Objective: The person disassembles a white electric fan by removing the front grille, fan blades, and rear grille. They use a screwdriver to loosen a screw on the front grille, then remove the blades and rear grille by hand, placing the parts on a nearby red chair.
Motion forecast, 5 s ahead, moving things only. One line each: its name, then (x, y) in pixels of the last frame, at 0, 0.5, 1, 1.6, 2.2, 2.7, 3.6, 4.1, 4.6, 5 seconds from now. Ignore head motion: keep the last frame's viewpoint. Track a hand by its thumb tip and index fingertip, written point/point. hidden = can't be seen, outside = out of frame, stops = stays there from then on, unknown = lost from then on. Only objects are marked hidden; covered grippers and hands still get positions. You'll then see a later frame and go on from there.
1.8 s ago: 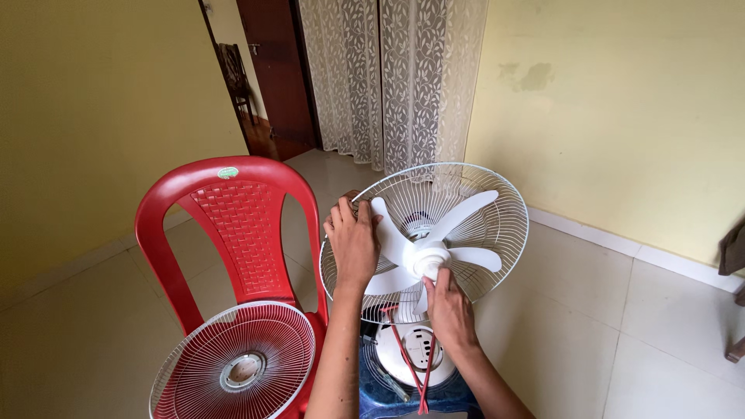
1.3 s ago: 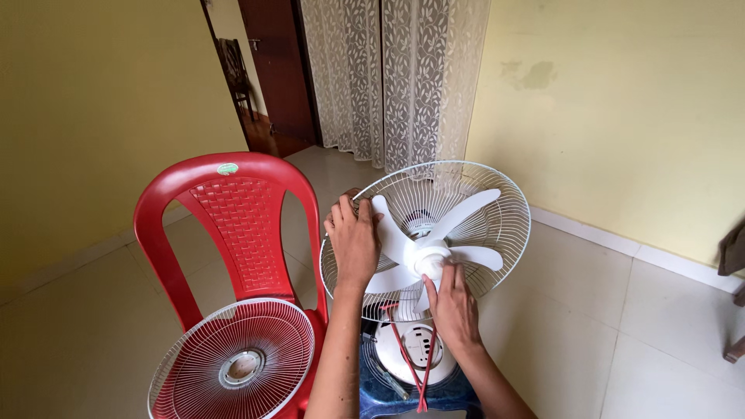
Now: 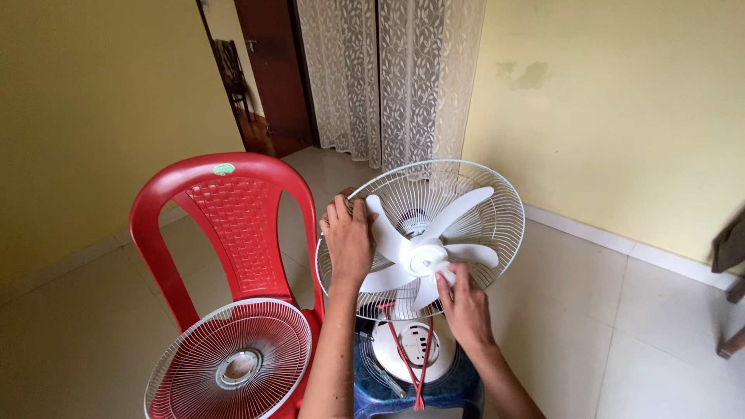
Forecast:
round white blade cap: (445, 275) (462, 375) stops
left hand: (370, 215)/(361, 205) (373, 215)/(362, 206) (372, 215)/(361, 204) (380, 217)/(370, 197) (373, 220)/(357, 187) (373, 215)/(353, 190) (383, 217)/(354, 189) (384, 216)/(355, 189) (385, 218)/(356, 190) (389, 221)/(356, 191)
right hand: (440, 275)/(449, 269) (463, 377)/(464, 361) (452, 336)/(458, 327) (424, 281)/(407, 249) (411, 275)/(409, 252) (419, 278)/(441, 248) (419, 286)/(407, 259) (410, 276)/(434, 245) (413, 279)/(419, 247) (410, 273)/(447, 252)

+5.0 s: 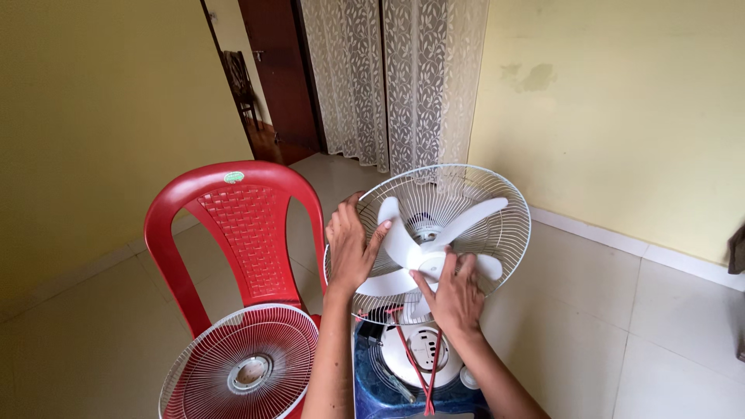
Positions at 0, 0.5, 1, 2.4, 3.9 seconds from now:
left hand: (392, 223)/(358, 194) (392, 227)/(357, 194) (384, 217)/(352, 194) (391, 230)/(354, 193) (378, 217)/(354, 194)
right hand: (414, 275)/(451, 254) (417, 282)/(433, 249) (436, 288)/(408, 264) (424, 293)/(445, 250) (420, 292)/(441, 254)

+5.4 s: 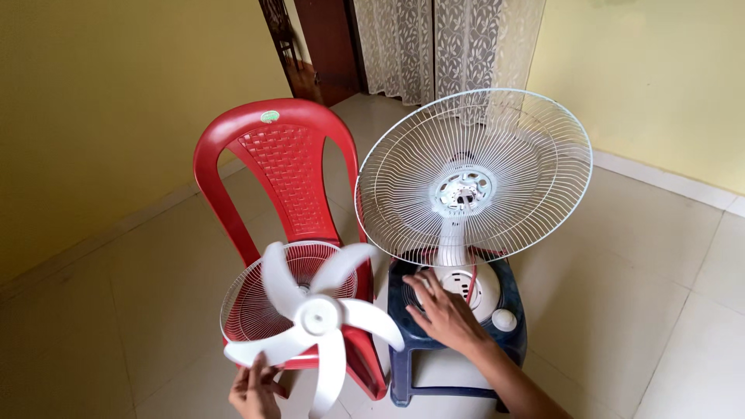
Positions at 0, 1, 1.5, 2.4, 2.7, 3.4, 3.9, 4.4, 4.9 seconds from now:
white five-blade fan propeller: (318, 317) (301, 307) stops
left hand: (258, 361)/(262, 356) (316, 327)/(311, 327) (427, 160)/(410, 106) (447, 149)/(446, 95) (446, 151)/(445, 94) (445, 155)/(444, 100) (444, 156)/(444, 101) stops
right hand: (409, 308)/(410, 277) (465, 288)/(471, 263) (439, 204)/(471, 190) (440, 210)/(467, 186) (441, 211)/(467, 185) (446, 215)/(466, 189) (447, 211)/(467, 189) (449, 211)/(456, 187) (448, 211)/(455, 183)

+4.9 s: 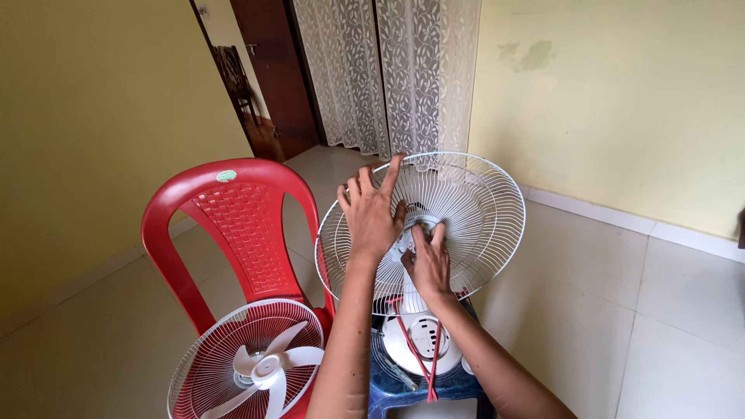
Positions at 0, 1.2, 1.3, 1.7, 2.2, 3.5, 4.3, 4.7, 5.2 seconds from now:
left hand: (402, 210)/(397, 156) (353, 228)/(354, 170) (357, 232)/(346, 181) (334, 242)/(315, 232) (386, 264)/(392, 237) (397, 252)/(400, 238) (392, 255)/(399, 236) stops
right hand: (411, 256)/(415, 230) (413, 252)/(421, 233) (414, 252)/(416, 233) (406, 249)/(437, 231) (409, 250)/(419, 230) (415, 254)/(417, 230) (415, 252)/(413, 232) (410, 251)/(425, 229) (417, 252)/(415, 229)

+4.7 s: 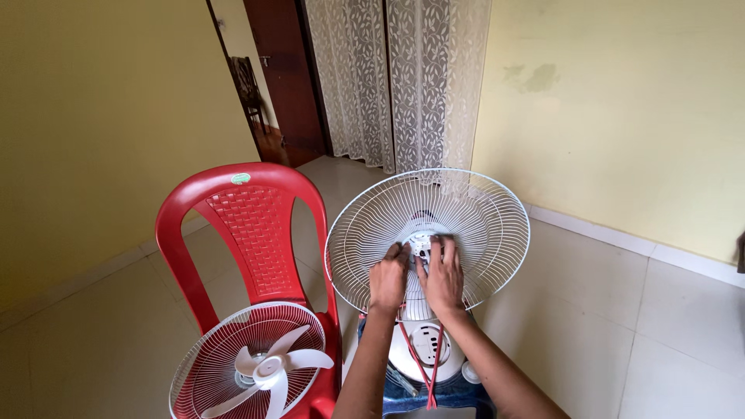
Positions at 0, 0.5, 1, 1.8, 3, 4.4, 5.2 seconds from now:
left hand: (402, 263)/(407, 245) (396, 265)/(406, 244) (345, 253)/(305, 232) (330, 279)/(329, 257) (364, 261)/(343, 215) stops

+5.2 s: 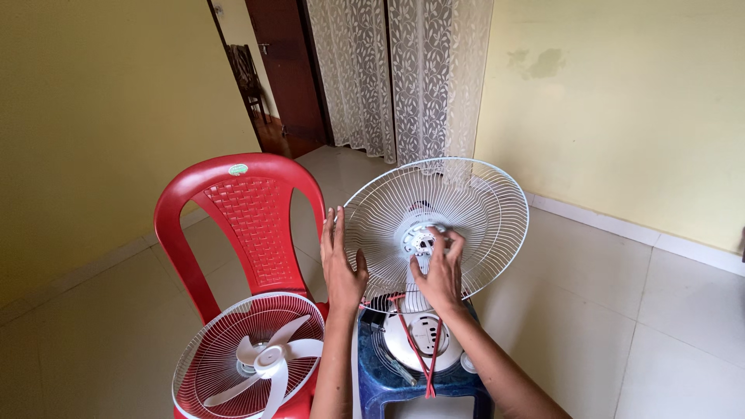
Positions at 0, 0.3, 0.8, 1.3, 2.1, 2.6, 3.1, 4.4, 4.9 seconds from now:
right hand: (416, 258)/(436, 230) (416, 259)/(433, 230) (419, 259)/(436, 230) (420, 261)/(443, 230) (412, 254)/(429, 230) (412, 242)/(444, 234) stops

